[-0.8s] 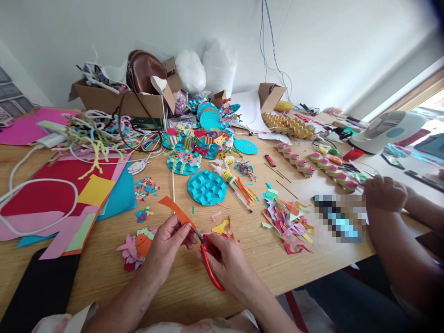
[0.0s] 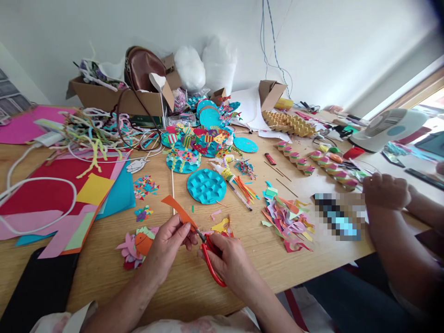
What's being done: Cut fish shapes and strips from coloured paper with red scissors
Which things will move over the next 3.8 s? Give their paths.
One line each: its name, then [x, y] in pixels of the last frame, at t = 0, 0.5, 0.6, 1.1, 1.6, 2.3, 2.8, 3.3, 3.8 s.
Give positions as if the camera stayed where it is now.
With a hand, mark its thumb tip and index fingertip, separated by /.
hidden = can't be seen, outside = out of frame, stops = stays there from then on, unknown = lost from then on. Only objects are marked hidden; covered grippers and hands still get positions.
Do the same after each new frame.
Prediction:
orange paper strip: [180, 211] [181, 210] [181, 210] [181, 212] [184, 214] [185, 217] [185, 217] [187, 220] [188, 221]
left hand: [192, 223]/[196, 227] [192, 223]/[194, 231] [192, 224]/[194, 231] [193, 225]/[194, 231] [197, 229]/[198, 234] [193, 225]/[192, 234] [194, 227]/[195, 233] [193, 224]/[191, 235] [192, 225]/[192, 237]

